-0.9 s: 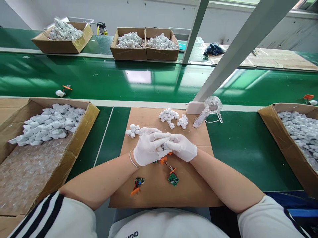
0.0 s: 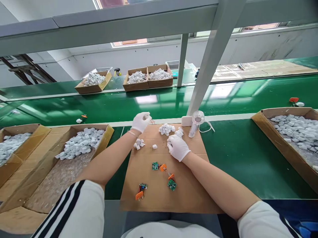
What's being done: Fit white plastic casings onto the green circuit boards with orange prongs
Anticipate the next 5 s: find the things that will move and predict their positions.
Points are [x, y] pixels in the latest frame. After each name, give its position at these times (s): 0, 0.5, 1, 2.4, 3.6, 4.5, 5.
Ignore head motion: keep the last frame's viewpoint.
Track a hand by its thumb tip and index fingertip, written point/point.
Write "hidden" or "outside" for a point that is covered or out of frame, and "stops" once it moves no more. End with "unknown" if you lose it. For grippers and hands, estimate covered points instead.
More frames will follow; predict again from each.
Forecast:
green circuit board with orange prongs and white casing: [148, 119] [99, 123] stops
green circuit board with orange prongs: [157, 167] [157, 167] [157, 167] [159, 165] [155, 144] [159, 147] [160, 151]
white plastic casing: hidden [171, 142] [166, 143] [169, 144] [171, 144] [164, 148] [164, 152]
left hand: [151, 118]/[150, 115] [158, 132]/[157, 124] [163, 145]/[164, 143] [157, 169]/[160, 163] [160, 146]/[156, 142] [164, 153]/[163, 144] [164, 159]/[165, 148]
right hand: [169, 144]/[167, 143] [167, 143]/[166, 142] [165, 143]/[167, 141] [166, 145]/[165, 142] [168, 139]/[169, 138] [165, 150]/[164, 147] [163, 152]/[162, 147]

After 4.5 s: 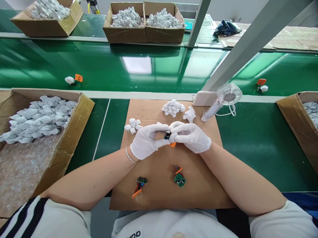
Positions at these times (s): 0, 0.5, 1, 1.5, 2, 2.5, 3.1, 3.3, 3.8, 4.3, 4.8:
green circuit board with orange prongs: [169, 137] [170, 144] [171, 142] [170, 145] [170, 145] [171, 146] stops
white plastic casing: [173, 137] [173, 142] [173, 141] [172, 144] [173, 140] [174, 143] [172, 144] [170, 146] [169, 150] [168, 154] [170, 151]
left hand: [173, 144]/[172, 130] [173, 151]/[176, 138] [173, 150]/[178, 133] [174, 149]/[174, 140] [175, 151]/[174, 138] unknown
right hand: [175, 140]/[174, 136] [173, 144]/[169, 135] [171, 145]/[171, 133] [171, 148]/[171, 135] [173, 148]/[166, 136] [172, 149]/[167, 137] [170, 150]/[165, 139] [170, 149]/[171, 143] [168, 156]/[165, 149] [168, 163]/[164, 154] [171, 158]/[169, 149]

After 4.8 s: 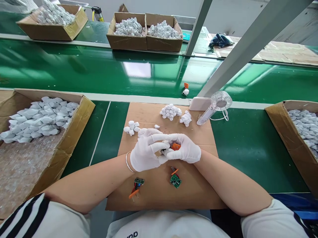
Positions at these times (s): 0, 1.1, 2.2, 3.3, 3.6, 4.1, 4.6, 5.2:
green circuit board with orange prongs: [168, 149] [173, 149] [171, 150] [169, 155] [169, 155] stops
white plastic casing: [166, 152] [173, 140] [172, 141] [168, 154] [168, 155] [168, 157] [168, 160] [168, 157]
left hand: [173, 150]/[169, 147] [168, 153]/[176, 145] [166, 148]/[171, 148] [172, 159]/[171, 152] [172, 157]/[167, 155] [172, 166]/[167, 157] [172, 162]/[168, 157] [172, 160]/[171, 154]
right hand: [168, 158]/[166, 150] [175, 155]/[178, 146] [171, 154]/[175, 145] [172, 159]/[167, 154] [172, 165]/[168, 159] [172, 165]/[168, 162] [164, 166]/[170, 160] [172, 162]/[167, 159]

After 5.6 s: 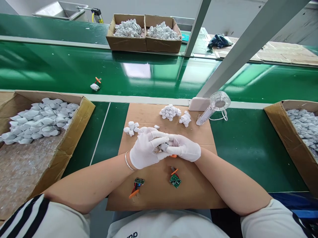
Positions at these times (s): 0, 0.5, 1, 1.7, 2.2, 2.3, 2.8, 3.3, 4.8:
green circuit board with orange prongs: [166, 148] [166, 147] [165, 145] [165, 147] [166, 147] [166, 147] [166, 147] [166, 146] [167, 156]
white plastic casing: [165, 147] [165, 145] [164, 144] [164, 146] [164, 146] [164, 146] [164, 146] [164, 146] [167, 157]
left hand: [171, 148]/[170, 140] [169, 146]/[170, 138] [171, 148]/[171, 136] [171, 148]/[172, 137] [169, 146]/[170, 139] [169, 146]/[170, 139] [171, 147]/[172, 139] [171, 148]/[170, 141] [165, 167]/[172, 154]
right hand: [167, 151]/[164, 149] [166, 147]/[167, 148] [166, 146]/[164, 146] [163, 146]/[162, 148] [164, 150]/[162, 147] [164, 152]/[165, 148] [165, 150]/[169, 149] [165, 152]/[167, 149] [170, 167]/[164, 157]

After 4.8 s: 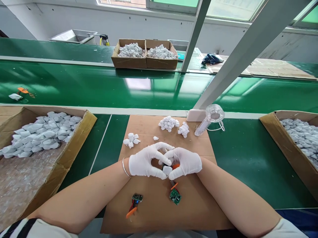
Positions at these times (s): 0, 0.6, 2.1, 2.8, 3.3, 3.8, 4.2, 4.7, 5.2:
green circuit board with orange prongs: [167, 169] [167, 159] [171, 154] [166, 148] [171, 152] [151, 109] [90, 101] stops
white plastic casing: [167, 170] [164, 159] [167, 157] [164, 150] [161, 149] hidden hidden hidden hidden
left hand: [165, 181]/[172, 167] [170, 162]/[170, 157] [170, 161]/[175, 148] [164, 154]/[169, 141] [164, 152]/[167, 142] [154, 111]/[147, 118] [154, 127]/[150, 118] [136, 144]/[134, 142] [146, 143]/[143, 135]
right hand: [170, 181]/[165, 170] [166, 164]/[163, 160] [171, 150]/[166, 156] [166, 155]/[164, 149] [172, 140]/[174, 139] [179, 138]/[174, 128] [178, 136]/[175, 132] [180, 131]/[177, 131] [163, 143]/[163, 136]

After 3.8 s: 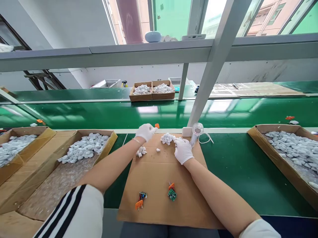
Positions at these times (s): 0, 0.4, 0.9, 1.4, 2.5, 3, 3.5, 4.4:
green circuit board with orange prongs: [153, 128] [125, 125] stops
green circuit board with orange prongs: [171, 193] [171, 193] [171, 193] [171, 193] [171, 193] [171, 193] [171, 193] [165, 163]
left hand: [157, 130]/[153, 134] [158, 141]/[156, 134] [145, 154]/[144, 152] [152, 152]/[150, 147] [157, 159]/[158, 157] unknown
right hand: [178, 149]/[174, 142] [177, 148]/[174, 145] [176, 143]/[175, 144] [164, 152]/[164, 147] [157, 160]/[157, 153] [164, 151]/[163, 146] [165, 149]/[165, 145] [167, 145]/[170, 146]

